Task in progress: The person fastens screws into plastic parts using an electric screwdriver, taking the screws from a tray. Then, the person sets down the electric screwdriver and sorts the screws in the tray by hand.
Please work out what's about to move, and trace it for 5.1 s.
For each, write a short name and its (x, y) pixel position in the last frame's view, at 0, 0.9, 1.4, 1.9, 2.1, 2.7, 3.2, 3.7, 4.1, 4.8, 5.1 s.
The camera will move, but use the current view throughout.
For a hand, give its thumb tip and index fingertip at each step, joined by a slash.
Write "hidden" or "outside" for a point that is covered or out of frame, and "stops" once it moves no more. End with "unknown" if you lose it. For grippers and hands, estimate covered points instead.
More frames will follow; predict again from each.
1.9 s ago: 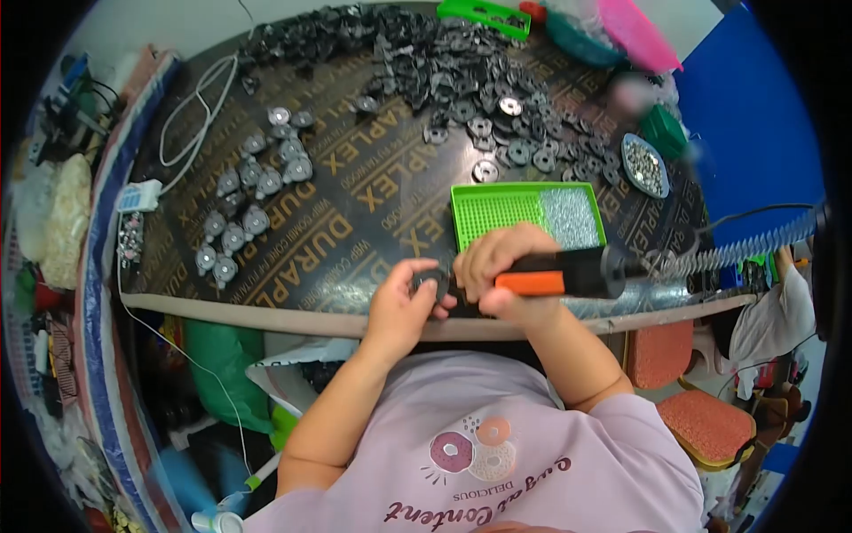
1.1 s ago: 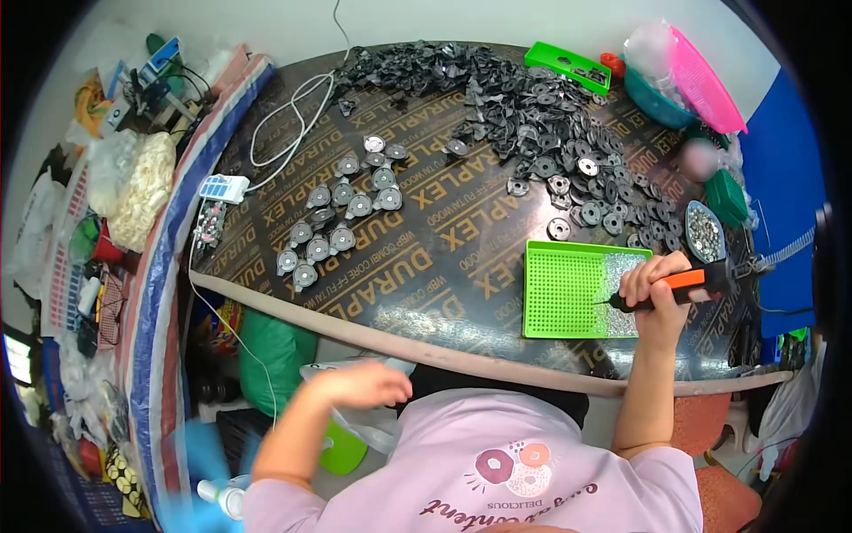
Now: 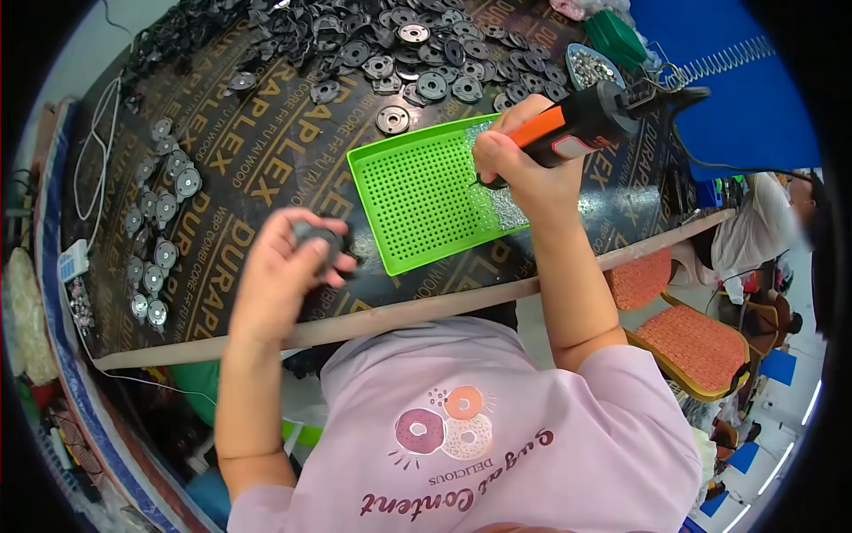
black and orange electric screwdriver: (559, 131) (580, 137) (424, 224) (399, 270) (390, 255) (530, 158) (551, 137) (463, 232) (420, 226) (433, 279) (555, 142)
round black plastic part: (318, 245) (345, 270) (344, 272) (341, 273) (342, 272) (339, 279) (337, 273) (342, 267) (342, 267) (340, 271) (333, 278)
left hand: (320, 240)/(319, 216) (356, 264)/(350, 243) (357, 261)/(352, 243) (354, 261)/(349, 243) (354, 262)/(351, 243) (355, 269)/(342, 247) (348, 262)/(344, 241) (350, 258)/(354, 239) (351, 258)/(356, 239) (351, 260)/(354, 240) (342, 268)/(334, 245)
right hand: (484, 136)/(505, 134) (524, 119)/(529, 127) (323, 257)/(349, 232) (303, 297)/(335, 265) (305, 296)/(334, 261) (442, 164)/(465, 157) (478, 130)/(498, 136) (365, 239)/(399, 217) (317, 257)/(345, 233) (340, 326)/(358, 266) (480, 130)/(500, 135)

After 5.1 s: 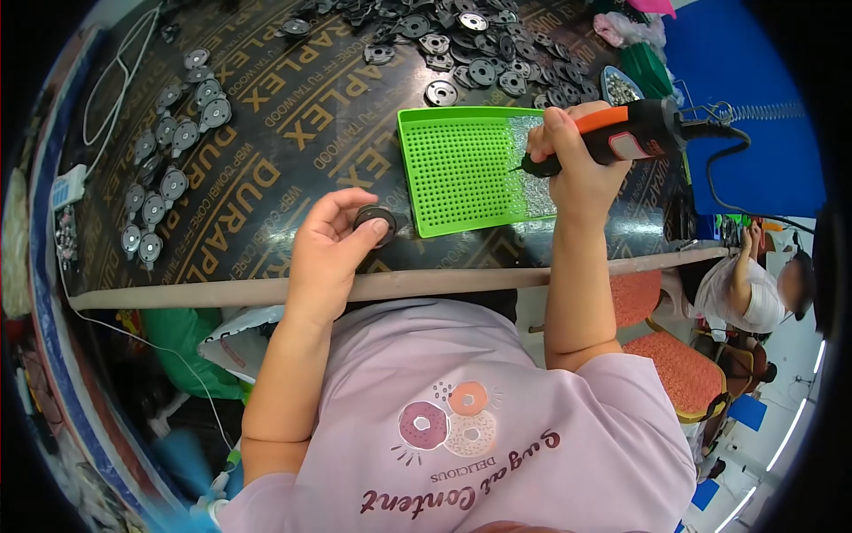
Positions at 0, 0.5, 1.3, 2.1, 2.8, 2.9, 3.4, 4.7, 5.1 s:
black and orange electric screwdriver: (610, 136) (603, 136) (505, 163) (515, 228) (651, 159) (656, 160) (616, 145) (534, 174) (512, 205)
round black plastic part: (294, 27) (294, 27) (294, 27) (294, 27) (294, 27) (294, 27) (298, 61) (387, 221) (384, 225)
left hand: (376, 220)/(371, 196) (374, 214)/(372, 197) (374, 211)/(378, 191) (369, 224)/(376, 200) (292, 154)/(287, 160) (292, 24)/(268, 32) (313, 61)/(298, 50) (390, 220)/(388, 201) (388, 221)/(383, 201)
right hand: (547, 111)/(563, 121) (548, 111)/(562, 121) (381, 183)/(422, 160) (413, 285)/(428, 212) (610, 138)/(615, 136) (610, 139)/(622, 136) (547, 133)/(570, 137) (410, 194)/(449, 169) (395, 212)/(429, 189)

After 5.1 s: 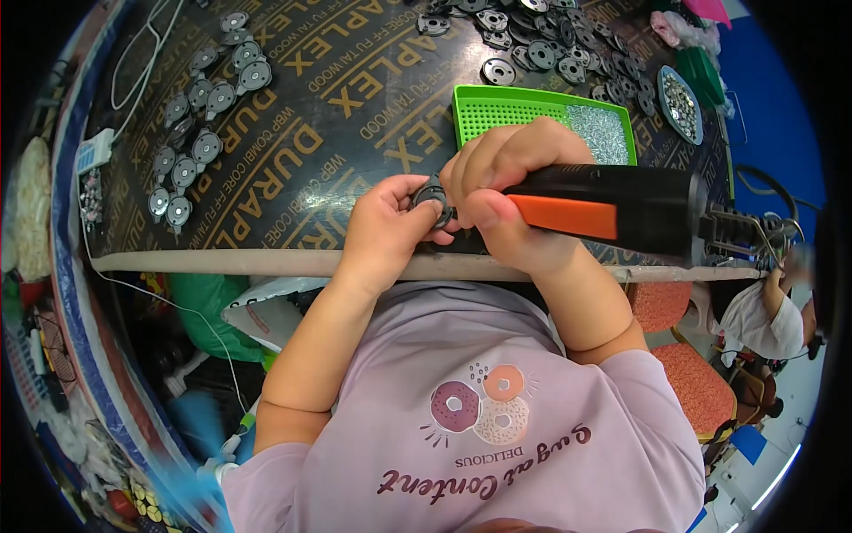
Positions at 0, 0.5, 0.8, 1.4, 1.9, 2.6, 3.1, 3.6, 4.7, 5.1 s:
black and orange electric screwdriver: (586, 207) (683, 185) (677, 156) (704, 187) (593, 184) (576, 206) (704, 246) (680, 162) (700, 172) (582, 145)
round black plastic part: (431, 204) (428, 207) (429, 206) (431, 205) (433, 201) (429, 203) (427, 186) (414, 182) (424, 198) (425, 196)
left hand: (437, 200)/(432, 178) (438, 208)/(440, 187) (437, 210)/(430, 183) (437, 200)/(438, 178) (437, 198)/(440, 179) (441, 199)/(442, 177) (434, 186)/(433, 160) (411, 180)/(404, 148) (432, 193)/(435, 166) (433, 194)/(438, 168)
right hand: (459, 197)/(498, 176) (592, 165)/(617, 151) (613, 128)/(630, 136) (665, 154)/(663, 161) (469, 182)/(515, 168) (465, 229)/(503, 194) (656, 254)/(656, 200) (624, 135)/(641, 144) (690, 164)/(648, 142) (469, 144)/(499, 137)

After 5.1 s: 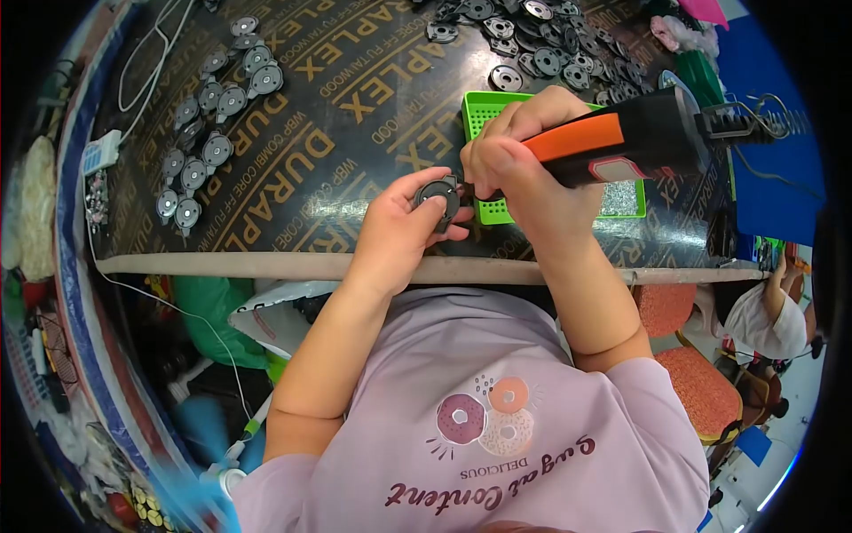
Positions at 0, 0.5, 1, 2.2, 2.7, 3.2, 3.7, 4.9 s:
black and orange electric screwdriver: (592, 147) (573, 156) (679, 243) (705, 194) (715, 247) (593, 292) (518, 289) (536, 211)
green perforated screw tray: (552, 157) (552, 157) (552, 157) (552, 157) (552, 157) (564, 155) (629, 174) (627, 181)
round black plastic part: (437, 200) (435, 202) (362, 249) hidden hidden hidden hidden hidden
round black plastic part: (244, 25) (244, 25) hidden (235, 19) (414, 199) (543, 308) (481, 311) (509, 272)
left hand: (444, 198)/(449, 173) (442, 200)/(449, 174) (365, 261)/(381, 231) (239, 22)/(224, 23) (396, 205)/(423, 179) (540, 320)/(565, 305) (477, 313)/(506, 285) (496, 258)/(535, 211)
right hand: (486, 146)/(514, 140) (467, 163)/(499, 157) (655, 333)/(630, 243) (687, 165)/(693, 155) (757, 308)/(707, 228) (635, 166)/(633, 156) (684, 182)/(683, 176) (684, 194)/(684, 188)

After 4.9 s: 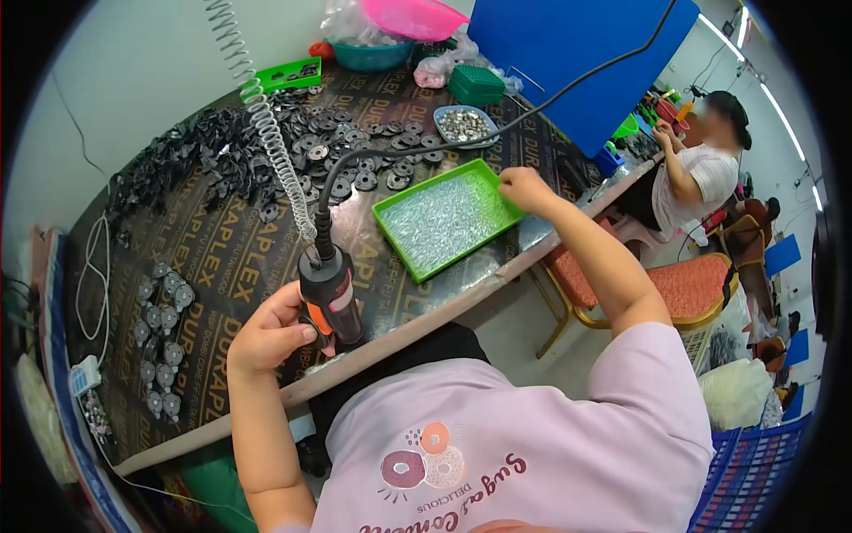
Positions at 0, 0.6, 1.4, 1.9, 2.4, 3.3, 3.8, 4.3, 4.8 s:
black and orange electric screwdriver: (330, 296) (315, 291) (304, 274) (314, 268) (350, 259) (334, 191) stops
round black plastic part: (313, 334) (293, 312) (290, 307) (293, 301) (301, 306) (292, 281) (267, 269) stops
left hand: (313, 333)/(331, 296) (296, 313)/(325, 268) (280, 304)/(305, 267) (285, 304)/(293, 281) (292, 306)/(295, 288) (288, 277)/(285, 263) (265, 264)/(261, 254) stops
right hand: (503, 185)/(503, 179) (505, 181)/(505, 179) (511, 180)/(511, 176) (509, 197)/(496, 187) (497, 199)/(487, 191) (508, 181)/(511, 173) (498, 165)/(500, 167) stops

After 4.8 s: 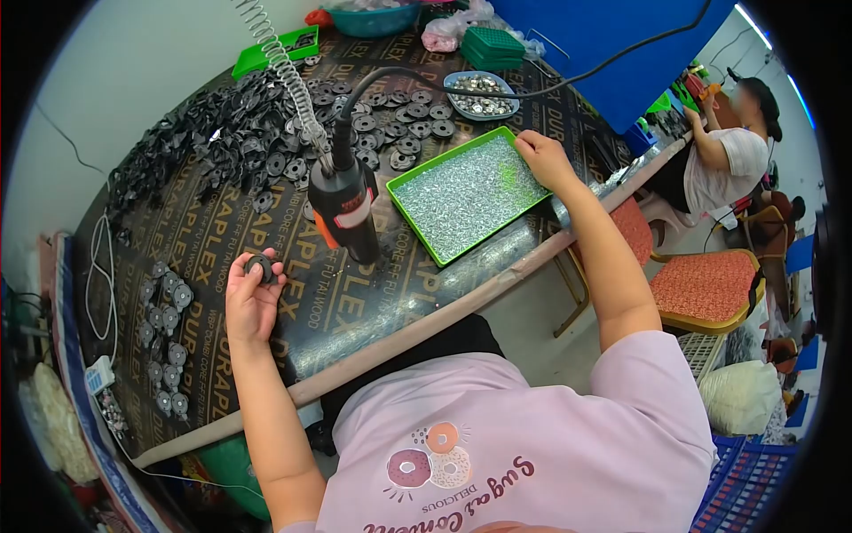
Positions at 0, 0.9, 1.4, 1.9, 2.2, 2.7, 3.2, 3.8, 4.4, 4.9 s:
right hand: (518, 142)/(517, 141) (512, 145)/(513, 147) (511, 146)/(515, 147) (508, 146)/(512, 148) (516, 144)/(520, 146) (514, 144)/(516, 143) (510, 203)/(500, 196) (483, 199)/(467, 196) (507, 184)/(492, 177) (527, 163)/(528, 158)

